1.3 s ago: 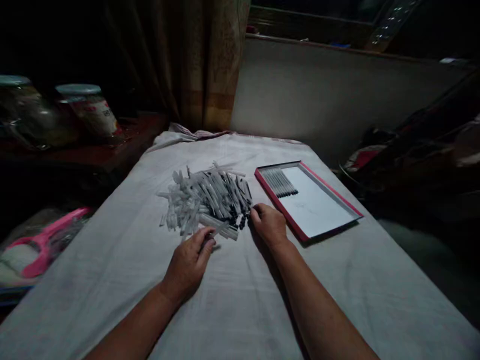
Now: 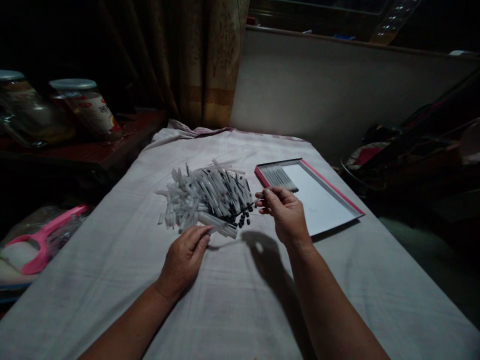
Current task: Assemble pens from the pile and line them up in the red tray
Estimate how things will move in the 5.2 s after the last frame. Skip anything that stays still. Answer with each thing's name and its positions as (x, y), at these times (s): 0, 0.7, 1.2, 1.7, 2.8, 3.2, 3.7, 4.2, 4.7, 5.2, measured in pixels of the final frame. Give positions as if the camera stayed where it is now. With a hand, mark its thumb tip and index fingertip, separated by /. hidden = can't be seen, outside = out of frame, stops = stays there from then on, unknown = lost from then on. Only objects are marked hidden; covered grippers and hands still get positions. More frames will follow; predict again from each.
translucent pen barrel: (209, 231) (212, 231) (220, 238) (221, 239) (222, 241) (222, 242) (222, 242) (223, 244) (227, 237) (243, 227)
small black end plug: hidden (247, 215) (240, 235) (238, 236) (241, 239) (240, 240) (240, 241) (240, 243) hidden hidden
left hand: (208, 237)/(214, 228) (210, 238)/(214, 230) (217, 245)/(223, 235) (217, 246)/(224, 237) (218, 247)/(224, 239) (217, 248)/(223, 239) (218, 248)/(224, 240) (218, 249)/(225, 241) (212, 240)/(214, 230) (206, 233)/(206, 229)
right hand: (263, 189)/(262, 194) (250, 221)/(247, 219) (239, 239)/(238, 235) (241, 241)/(234, 237) (241, 243)/(235, 241) (241, 244)/(236, 242) (241, 244)/(236, 241) (242, 244)/(239, 251) (250, 238)/(246, 243) (261, 227)/(256, 227)

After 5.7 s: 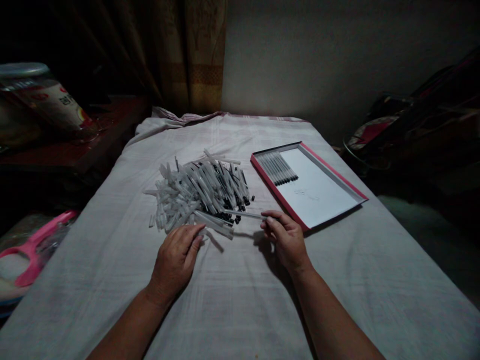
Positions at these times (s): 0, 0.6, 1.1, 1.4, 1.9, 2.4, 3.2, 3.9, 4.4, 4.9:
translucent pen barrel: (245, 214) (233, 232) (229, 239) (225, 240) (222, 240) (262, 186) (285, 163) (286, 164) stops
clear pen cap: (203, 230) (204, 236) (207, 245) (203, 242) (203, 238) (248, 177) (281, 156) stops
left hand: (200, 238)/(206, 227) (202, 239)/(206, 232) (210, 251)/(206, 246) (208, 246)/(208, 240) (206, 239)/(207, 236) (203, 231)/(199, 219) (203, 231)/(201, 228) (202, 232)/(202, 227) (202, 233)/(202, 227) (203, 236)/(203, 228)
right hand: (266, 217)/(262, 214) (255, 229)/(250, 228) (249, 235)/(246, 233) (247, 241)/(239, 238) (242, 242)/(236, 243) (280, 199)/(274, 199) (293, 168)/(291, 168) (297, 175)/(291, 170) (296, 175)/(292, 171) (245, 198)/(245, 194)

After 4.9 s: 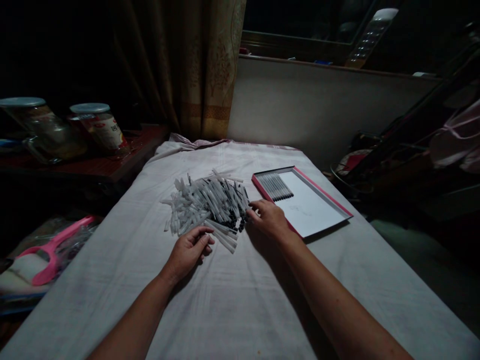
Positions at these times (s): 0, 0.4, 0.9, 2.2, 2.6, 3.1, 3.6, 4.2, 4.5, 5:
translucent pen barrel: hidden hidden (202, 236) (206, 233) (210, 234) (211, 234) (210, 235) (216, 237) (218, 237) (220, 239)
black ink refill: hidden (244, 205) (251, 208) (263, 211) (253, 216) (242, 221) hidden hidden hidden hidden
left hand: (215, 236)/(212, 233) (215, 237)/(213, 233) (210, 238)/(212, 234) (205, 238)/(210, 228) (208, 240)/(213, 231) (210, 242)/(215, 232) (209, 242)/(213, 234) (212, 244)/(216, 236) (214, 245)/(217, 237) (215, 247)/(220, 240)
right hand: (248, 209)/(248, 207) (243, 213)/(247, 213) (260, 209)/(255, 212) (280, 200)/(279, 203) (273, 201)/(273, 204) (266, 206)/(264, 208) (243, 234)/(238, 227) (242, 235)/(240, 232) (241, 238)/(238, 233) (243, 239)/(236, 237)

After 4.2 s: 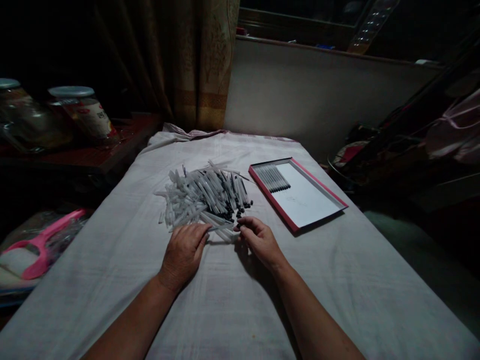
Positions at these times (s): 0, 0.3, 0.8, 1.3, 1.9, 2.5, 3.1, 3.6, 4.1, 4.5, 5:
translucent pen barrel: (211, 228) (213, 228) (216, 231) (217, 233) (219, 233) (219, 233) (218, 233) (219, 234) (224, 239) (228, 225) (226, 227)
left hand: (207, 235)/(212, 227) (209, 236)/(213, 228) (211, 238)/(215, 231) (212, 239)/(217, 233) (213, 240)/(217, 235) (213, 240)/(216, 234) (213, 240)/(217, 235) (214, 240)/(217, 235) (217, 244)/(222, 238) (204, 233)/(196, 225) (196, 231)/(194, 227)
right hand: (238, 226)/(236, 223) (237, 229)/(234, 224) (239, 230)/(232, 228) (240, 231)/(236, 234) (239, 231)/(237, 238) (241, 233)/(238, 236) (241, 236)/(237, 235) (241, 235)/(238, 239) (235, 241)/(229, 230) (248, 227)/(244, 232) (247, 228)/(241, 231)

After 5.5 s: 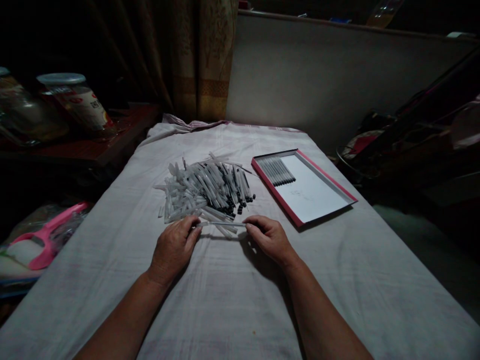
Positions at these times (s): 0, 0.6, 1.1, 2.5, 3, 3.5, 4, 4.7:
translucent pen barrel: (223, 224) (223, 233) (222, 233) (286, 167) stops
clear pen cap: (200, 225) (209, 234) (209, 234) (281, 159) stops
left hand: (199, 227)/(200, 223) (210, 236)/(213, 231) (210, 236)/(213, 233) (205, 225)/(209, 221) stops
right hand: (248, 225)/(242, 227) (241, 236)/(234, 235) (238, 235)/(231, 238) (290, 168)/(289, 169) (296, 169)/(293, 170) (292, 173)/(289, 170) stops

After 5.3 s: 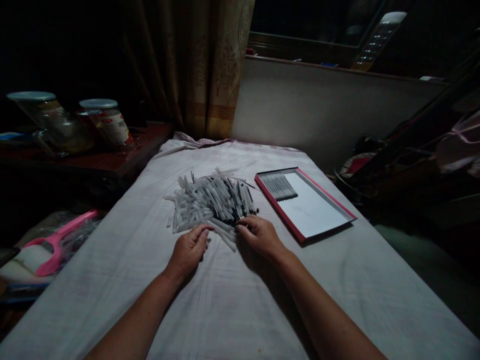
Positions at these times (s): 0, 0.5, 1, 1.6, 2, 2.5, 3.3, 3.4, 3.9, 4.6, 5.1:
translucent pen barrel: (222, 234) (223, 236) (223, 241) (217, 236) (217, 235) (217, 236) (221, 239) (221, 239) (223, 240) (228, 245) (228, 246)
black ink refill: hidden hidden hidden (227, 226) (251, 223) (254, 225) hidden hidden hidden hidden hidden
small black end plug: hidden hidden hidden hidden hidden hidden (246, 224) (247, 225) (245, 238) (241, 243) (242, 245)
left hand: (208, 231)/(213, 230) (214, 240)/(219, 236) (220, 246)/(224, 239) (217, 242)/(218, 237) (214, 241)/(216, 233) (215, 241)/(217, 234) (219, 245)/(222, 238) (219, 245)/(222, 238) (222, 246)/(224, 240) (225, 251)/(229, 246) (226, 252)/(229, 246)
right hand: (239, 226)/(235, 226) (239, 242)/(238, 241) (238, 242)/(231, 240) (239, 231)/(236, 231) (269, 219)/(265, 221) (281, 217)/(280, 220) (251, 230)/(245, 225) (248, 229)/(243, 224) (248, 240)/(242, 238) (244, 243)/(238, 246) (244, 244)/(240, 250)

